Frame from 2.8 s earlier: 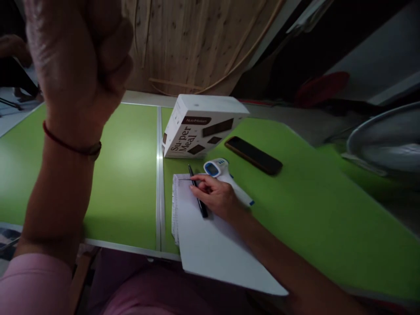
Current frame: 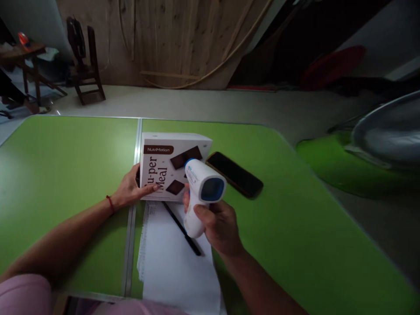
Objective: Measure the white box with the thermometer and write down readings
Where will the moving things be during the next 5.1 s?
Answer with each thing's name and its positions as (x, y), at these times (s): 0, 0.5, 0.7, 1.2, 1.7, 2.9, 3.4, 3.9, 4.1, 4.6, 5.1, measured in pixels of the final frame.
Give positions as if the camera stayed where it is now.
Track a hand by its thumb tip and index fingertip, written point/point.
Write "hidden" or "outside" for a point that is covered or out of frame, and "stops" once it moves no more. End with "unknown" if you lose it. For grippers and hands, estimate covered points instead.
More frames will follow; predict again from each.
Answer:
white Super Meal box: (173, 168) (175, 168) (176, 168) (177, 167) (181, 163) (179, 154) stops
black pen: (182, 229) (182, 229) (182, 229) (182, 229) (182, 229) (187, 223) (197, 224) (197, 230) stops
left hand: (159, 186)/(151, 169) (160, 190)/(157, 171) (161, 189)/(157, 171) (156, 192)/(152, 170) (154, 190)/(154, 163) outside/(190, 274) (186, 309)/(201, 269) (187, 292)/(201, 269) stops
right hand: (188, 203)/(184, 203) (185, 201)/(188, 208) (185, 200)/(188, 207) (188, 200)/(186, 205) (188, 202)/(189, 200) (188, 215)/(176, 202) (178, 212)/(171, 211) (171, 216)/(173, 219) stops

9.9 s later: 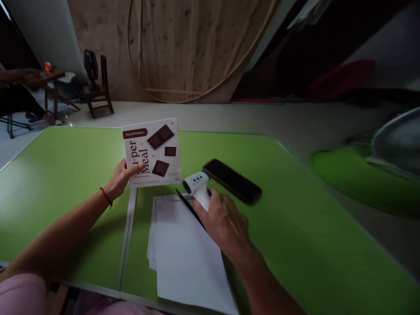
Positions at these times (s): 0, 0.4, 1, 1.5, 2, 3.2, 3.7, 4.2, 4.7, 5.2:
white Super Meal box: (153, 153) (152, 175) (154, 175) (155, 175) (140, 155) stops
white and blue infrared thermometer: (199, 189) (172, 225) (167, 219) (169, 219) (195, 203) (200, 194) (200, 194) (207, 200) (221, 198) (213, 202)
black pen: (190, 208) (190, 208) (190, 208) (190, 208) (190, 208) (181, 223) (223, 223) (235, 224) (269, 217) (252, 237)
left hand: (143, 165)/(144, 159) (143, 190)/(142, 182) (143, 191)/(141, 181) (144, 192)/(140, 180) (133, 180)/(113, 157) (178, 309)/(189, 267) outside/(193, 273) outside/(193, 272) outside/(201, 272) (206, 304)/(225, 265)
right hand: (195, 198)/(204, 191) (171, 227)/(163, 227) (166, 221)/(158, 218) (168, 221)/(160, 221) (190, 203)/(191, 212) (190, 214)/(183, 218) (192, 213)/(188, 210) (207, 217)/(225, 215) (228, 205)/(243, 204) (222, 220)/(233, 216)

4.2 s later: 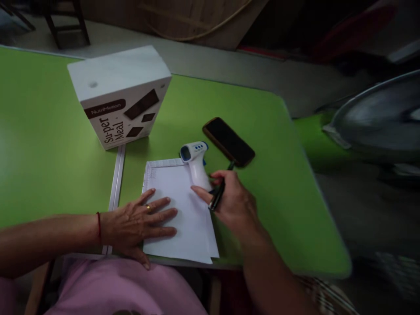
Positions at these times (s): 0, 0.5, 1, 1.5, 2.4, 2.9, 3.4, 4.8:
white and blue infrared thermometer: (197, 164) (216, 162) (209, 167) (191, 165) stops
black pen: (221, 187) (263, 181) (241, 201) (239, 187) (209, 190) (197, 188) (191, 192) (190, 191)
left hand: (154, 276)/(176, 232) (171, 279)/(183, 232) (184, 256)/(204, 223) (157, 262)/(175, 219) (150, 236)/(161, 196) (150, 234)/(156, 195) stops
right hand: (196, 182)/(213, 178) (223, 169)/(236, 167) (214, 186)/(225, 180) (212, 180)/(221, 176) (185, 171)/(173, 163) (166, 178)/(167, 180) (160, 179)/(159, 183) (161, 179)/(160, 183)

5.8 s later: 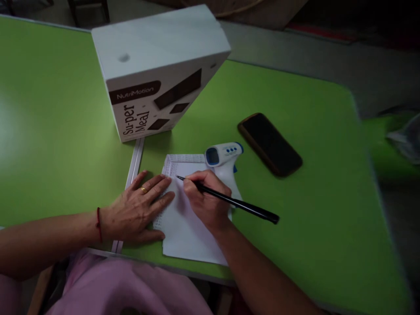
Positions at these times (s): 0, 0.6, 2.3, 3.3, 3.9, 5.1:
white Super Meal box: (157, 79) (157, 79) hidden (169, 95) (166, 96) (167, 90)
white and blue infrared thermometer: (225, 167) (225, 167) (307, 181) (234, 145) (307, 151) (233, 163)
black pen: (227, 199) (227, 199) (180, 211) stops
right hand: (187, 179)/(186, 184) (187, 179)/(187, 184) (260, 169)/(236, 155) (197, 148)/(185, 153) (229, 161)/(216, 149) (211, 167)/(221, 158)

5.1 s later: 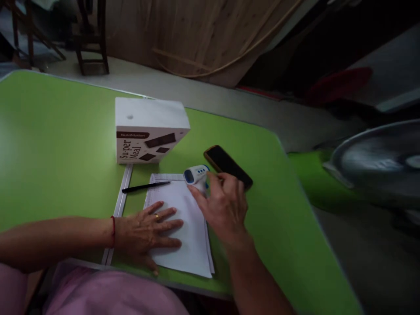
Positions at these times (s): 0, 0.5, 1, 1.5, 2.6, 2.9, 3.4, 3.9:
white and blue infrared thermometer: (198, 179) (186, 182) stops
black pen: (146, 186) (168, 177) (199, 206) (194, 206) (195, 206) (196, 205) (196, 206) (200, 205)
right hand: (189, 184)/(196, 177) (171, 189)/(169, 190) (168, 197)/(169, 197) (165, 196)/(165, 198) (166, 195)/(166, 198) (166, 195)/(167, 198) (167, 195)/(169, 198) (170, 194)/(171, 197)

